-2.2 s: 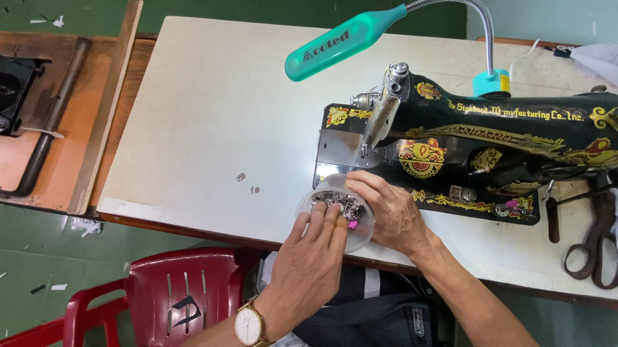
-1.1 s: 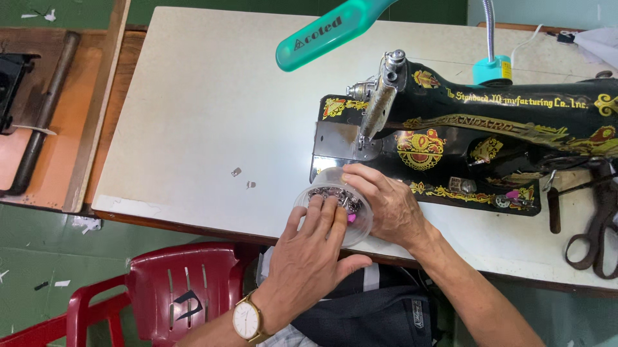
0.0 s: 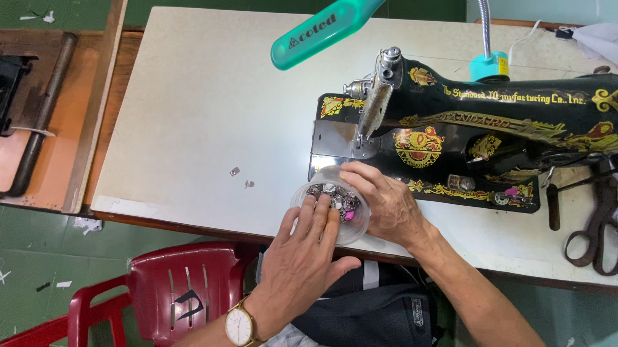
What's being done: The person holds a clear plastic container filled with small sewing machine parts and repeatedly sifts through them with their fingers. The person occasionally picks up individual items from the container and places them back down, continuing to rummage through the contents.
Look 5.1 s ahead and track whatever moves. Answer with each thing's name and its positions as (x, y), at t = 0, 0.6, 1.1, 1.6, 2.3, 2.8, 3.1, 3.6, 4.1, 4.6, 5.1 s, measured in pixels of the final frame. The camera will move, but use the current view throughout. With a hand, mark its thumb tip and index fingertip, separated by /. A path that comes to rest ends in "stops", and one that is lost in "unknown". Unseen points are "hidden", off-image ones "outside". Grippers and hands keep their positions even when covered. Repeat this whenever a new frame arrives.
left hand: (362, 260)/(335, 209) (369, 263)/(344, 205) (340, 251)/(323, 219) (332, 252)/(322, 229) (346, 256)/(327, 217) (373, 264)/(336, 200) (371, 266)/(340, 205) (365, 252)/(332, 193) (362, 257)/(330, 206) (367, 257)/(333, 204) (378, 252)/(353, 193)

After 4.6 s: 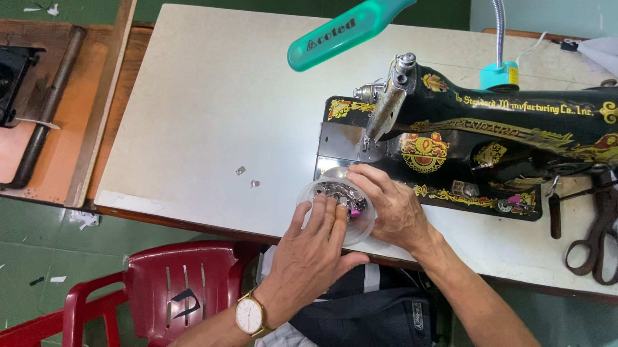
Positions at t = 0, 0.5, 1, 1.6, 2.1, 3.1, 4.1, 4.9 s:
left hand: (373, 259)/(341, 205) (384, 254)/(361, 195) (361, 257)/(346, 221) (362, 257)/(341, 211) (374, 255)/(343, 205) (320, 205)/(332, 193) (331, 224)/(340, 191) (361, 253)/(329, 191)
right hand: (353, 205)/(351, 175) (358, 203)/(353, 175) (352, 207)/(356, 173) (348, 208)/(353, 175) (352, 206)/(352, 175) (346, 210)/(353, 177) (347, 219)/(355, 173) (345, 216)/(353, 176)

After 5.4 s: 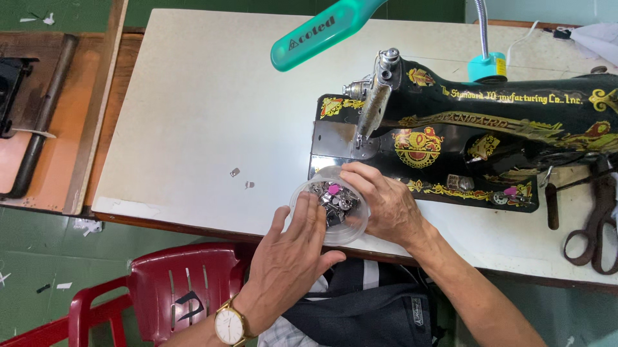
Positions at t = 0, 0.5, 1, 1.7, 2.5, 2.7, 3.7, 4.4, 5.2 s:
clear plastic container of small parts: (330, 208) (332, 208) (333, 207) (343, 195) (340, 204) (338, 205) (336, 207) (335, 205) (336, 201)
left hand: (347, 256)/(319, 205) (317, 245)/(330, 219) (318, 241)/(329, 228) (322, 242)/(318, 231) (300, 208)/(293, 195) (292, 212)/(287, 200) (330, 245)/(331, 238) (318, 212)/(324, 205) (351, 206)/(344, 189)
right hand: (339, 214)/(344, 173) (339, 215)/(344, 172) (336, 212)/(343, 171) (333, 225)/(353, 163) (328, 228)/(347, 170) (332, 227)/(352, 172) (334, 230)/(350, 176) (332, 226)/(347, 175) (335, 216)/(343, 170)

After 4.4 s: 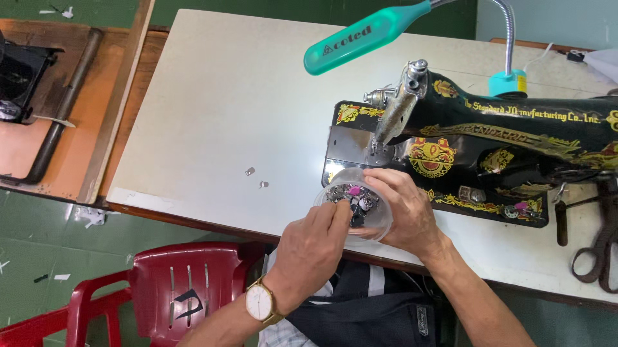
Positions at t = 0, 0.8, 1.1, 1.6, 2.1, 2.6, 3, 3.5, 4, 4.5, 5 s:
small metal clasp: hidden hidden hidden hidden hidden hidden hidden hidden (327, 184) (305, 191) (283, 188)
left hand: (337, 214)/(343, 208) (365, 211)/(358, 194) (361, 209)/(360, 194) (366, 215)/(363, 193) (352, 210)/(350, 198) (346, 204)/(362, 198) (347, 208)/(355, 192) (344, 204)/(363, 190) (317, 187)/(327, 180) (300, 189)/(301, 188) (277, 186)/(280, 185)

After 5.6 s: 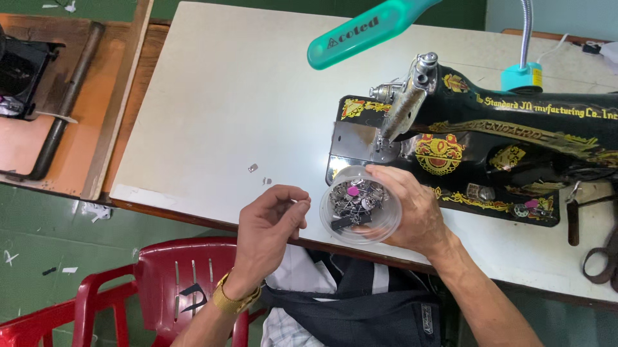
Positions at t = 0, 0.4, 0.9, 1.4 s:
small metal clasp: (301, 201) (311, 203) (260, 180) (251, 177)
left hand: (305, 206)/(307, 200) (304, 205)/(315, 199) (252, 180)/(262, 171) (228, 176)/(234, 169)

